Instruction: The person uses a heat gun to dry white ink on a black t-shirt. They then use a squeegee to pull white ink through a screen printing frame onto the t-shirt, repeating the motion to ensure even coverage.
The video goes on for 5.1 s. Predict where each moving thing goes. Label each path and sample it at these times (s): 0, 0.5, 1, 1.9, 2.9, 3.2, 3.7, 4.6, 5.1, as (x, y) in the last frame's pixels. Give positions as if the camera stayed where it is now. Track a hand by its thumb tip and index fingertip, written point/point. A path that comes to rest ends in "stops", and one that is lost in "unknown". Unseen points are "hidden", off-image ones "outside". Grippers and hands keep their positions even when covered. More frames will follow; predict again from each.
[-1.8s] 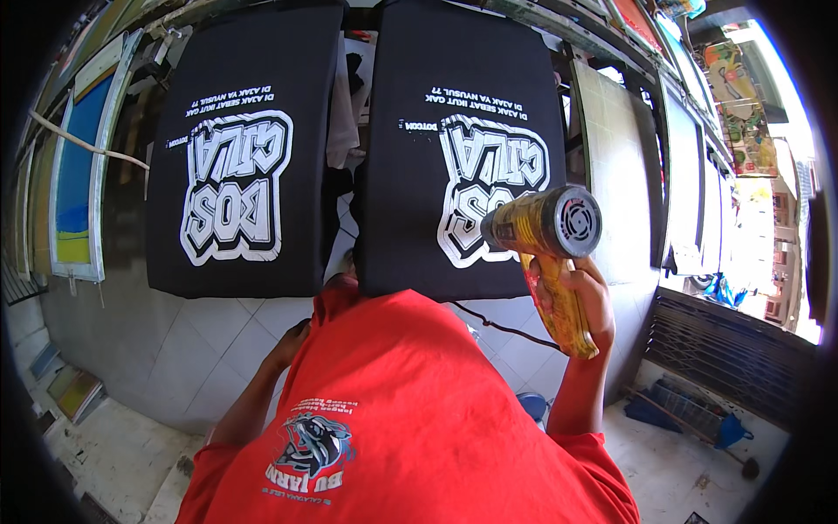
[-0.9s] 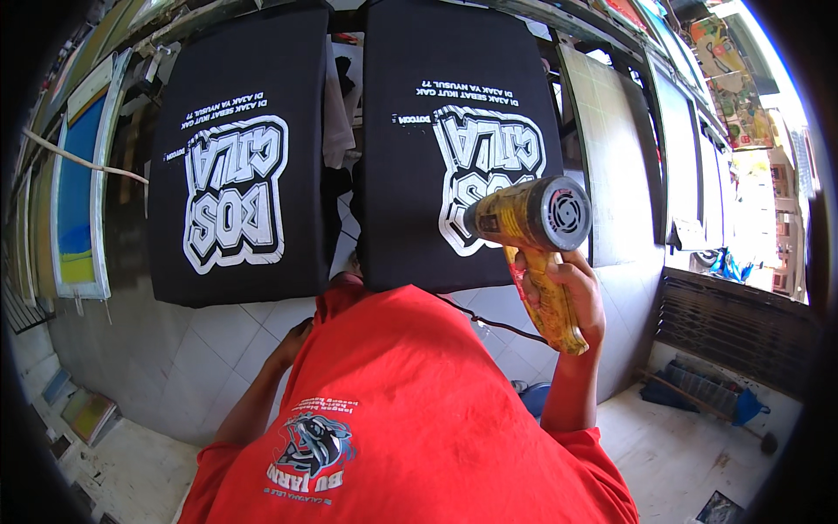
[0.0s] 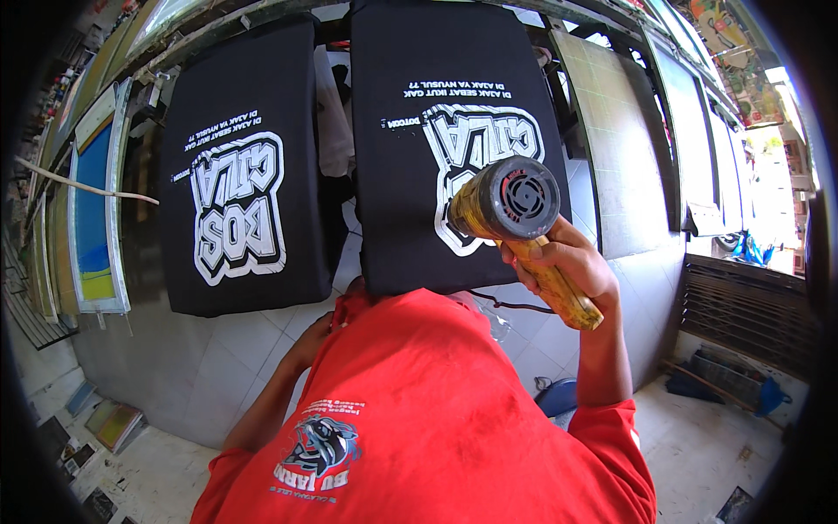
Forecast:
yellow heat gun: (519, 223) (519, 196) (517, 192) (494, 175) (489, 120) (486, 102) (482, 90) (419, 86) (417, 86)
left hand: (346, 325)/(347, 318) (372, 336)/(370, 331) (400, 346)/(395, 341) (401, 340)/(394, 338) (394, 336)/(386, 334) (398, 338)/(388, 335) (415, 345)/(406, 344) stops
right hand: (535, 257)/(509, 224) (541, 226)/(508, 197) (548, 218)/(503, 186) (525, 201)/(470, 153) (520, 141)/(479, 122) (516, 117)/(475, 95) (510, 102)/(466, 81) (441, 89)/(400, 77) (437, 87)/(397, 76)

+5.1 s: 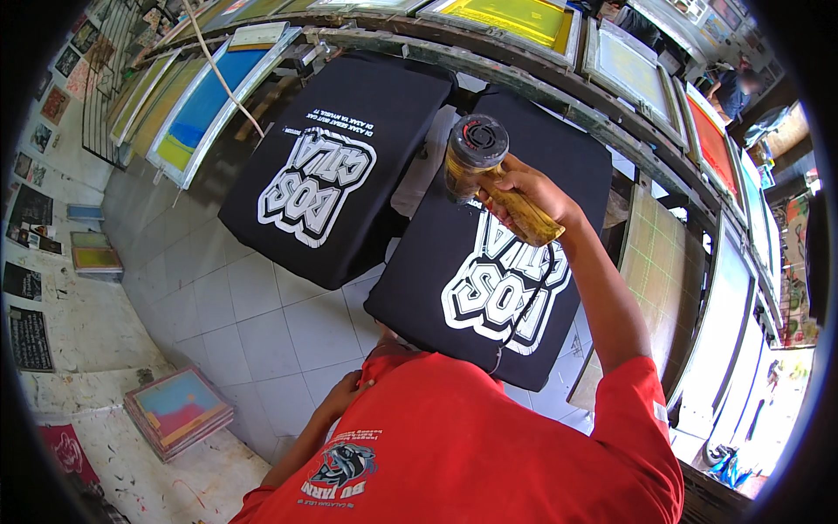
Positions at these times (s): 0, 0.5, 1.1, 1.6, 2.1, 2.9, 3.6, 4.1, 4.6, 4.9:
yellow heat gun: (486, 176) (506, 179) (523, 196) (527, 217) (536, 238) (547, 198) (555, 228) (559, 245) (563, 251) (567, 254)
left hand: (371, 381)/(365, 376) (371, 376)/(366, 374) (368, 375)/(364, 372) (373, 384)/(367, 379) (384, 394)/(372, 382) (384, 389)/(375, 381) (383, 385)/(376, 378) (385, 384)/(377, 376) (394, 378)/(388, 360) (433, 327)/(425, 290)
right hand: (497, 183)/(478, 161) (516, 189)/(498, 169) (538, 206)/(520, 183) (543, 234)/(521, 204) (554, 255)/(531, 223) (562, 207)/(543, 182) (569, 244)/(549, 211) (574, 259)/(551, 229) (576, 268)/(556, 239) (580, 272)/(561, 240)

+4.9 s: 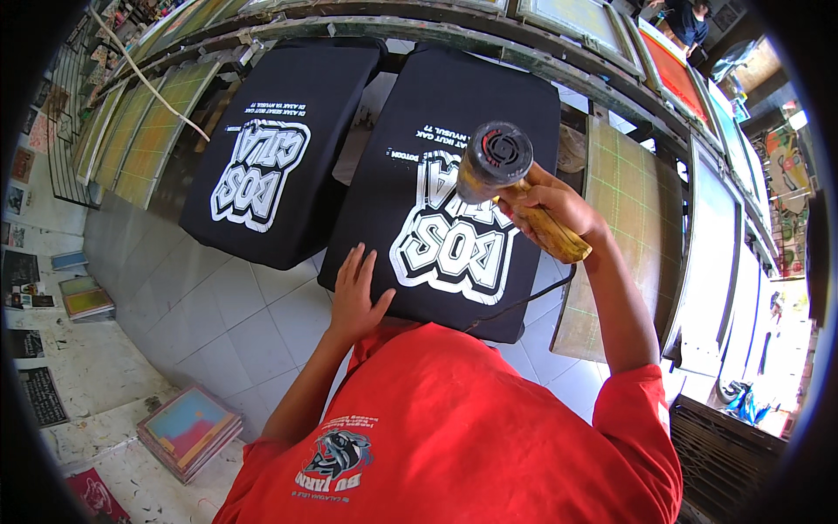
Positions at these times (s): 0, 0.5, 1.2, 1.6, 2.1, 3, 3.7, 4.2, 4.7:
yellow heat gun: (505, 185) (522, 157) (511, 158) (502, 158) (498, 163) (488, 191) (529, 205) (533, 185) (532, 165)
left hand: (389, 291)/(373, 253) (409, 273)/(388, 230) unknown
right hand: (522, 201)/(498, 173) (536, 168)/(517, 142) (524, 171)/(505, 143) (514, 170)/(494, 139) (512, 175)/(491, 142) (505, 208)/(479, 174) (539, 222)/(523, 182) (548, 199)/(528, 174) (543, 178)/(526, 150)

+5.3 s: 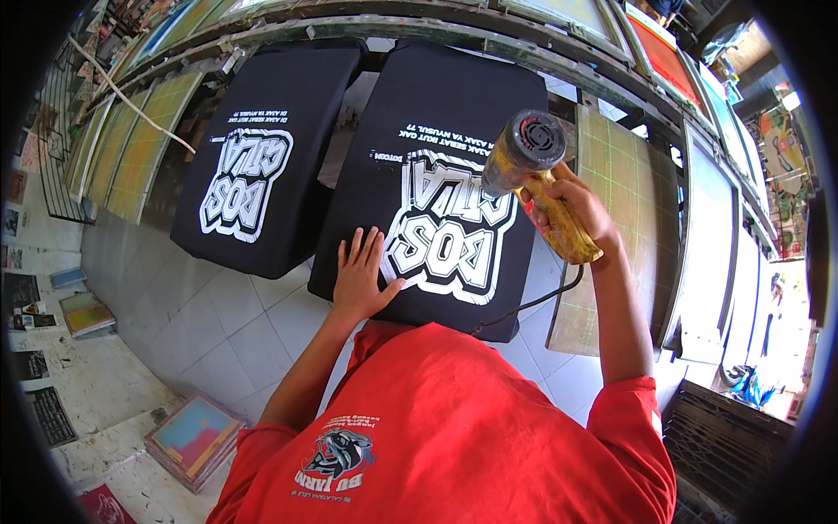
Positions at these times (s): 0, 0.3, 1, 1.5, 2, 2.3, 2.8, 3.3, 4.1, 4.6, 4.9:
yellow heat gun: (533, 176) (535, 182) (540, 207) (551, 221) (556, 228) (561, 205) (557, 176) (529, 154) (447, 129) (514, 147) (550, 169)
left hand: (400, 280)/(377, 234) (400, 281)/(377, 234) (400, 280)/(376, 233) (400, 281)/(379, 234) (399, 282)/(380, 234) (400, 281)/(379, 234) (402, 283)/(380, 236) (407, 287)/(388, 239) (410, 289)/(394, 241) stops
right hand: (547, 188)/(528, 161) (549, 197)/(530, 168) (551, 224)/(535, 191) (563, 242)/(546, 209) (570, 249)/(554, 216) (576, 222)/(560, 190) (572, 192)/(556, 164) (543, 167)/(527, 141) (458, 142)/(439, 116) (528, 159)/(510, 131) (564, 182)/(550, 153)

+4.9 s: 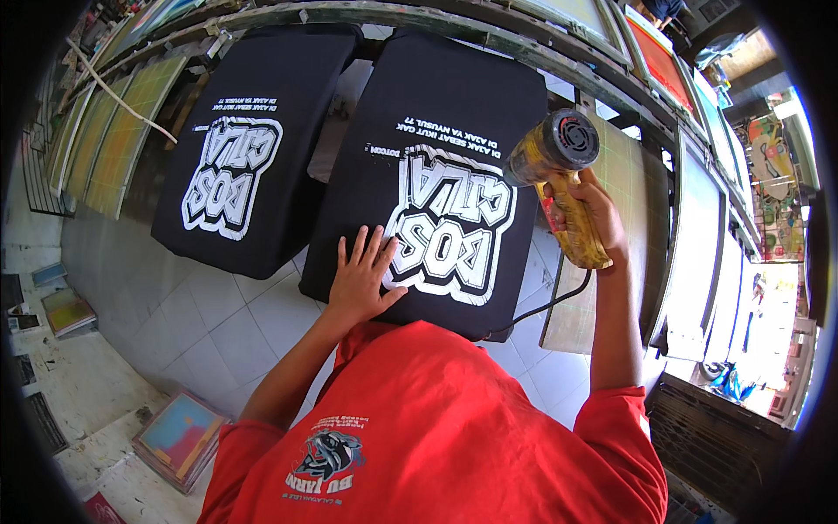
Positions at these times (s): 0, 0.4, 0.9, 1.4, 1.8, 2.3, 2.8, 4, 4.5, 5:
yellow heat gun: (558, 174) (563, 225) (549, 287) (551, 266) (556, 140) (544, 129) (544, 126) (524, 118) (510, 110) (496, 108)
right hand: (572, 189)/(557, 158) (580, 249)/(561, 213) (565, 313)/(542, 292) (566, 286)/(547, 266) (571, 152)/(553, 123) (557, 136)/(540, 111) (558, 135)/(539, 109) (540, 128)/(519, 104) (525, 116)/(505, 97) (512, 114)/(491, 93)

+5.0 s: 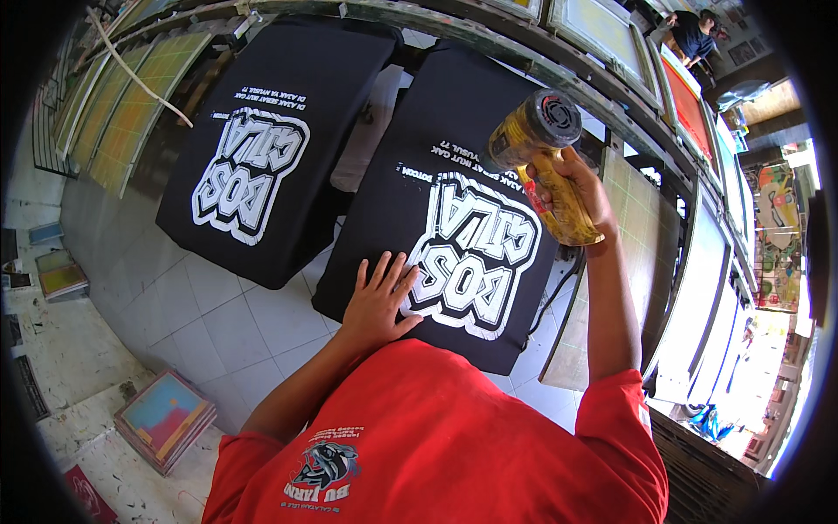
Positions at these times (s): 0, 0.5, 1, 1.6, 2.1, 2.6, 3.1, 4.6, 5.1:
yellow heat gun: (542, 155) (525, 148) (500, 128) (492, 122) (511, 124) (526, 136) (576, 169) (398, 405) (308, 427)
right hand: (558, 165)/(539, 137) (541, 155)/(522, 128) (518, 135)/(495, 111) (506, 130)/(485, 107) (526, 129)/(506, 110) (541, 142)/(522, 118) (587, 178)/(574, 153) (396, 445)/(414, 430) (323, 463)/(340, 458)

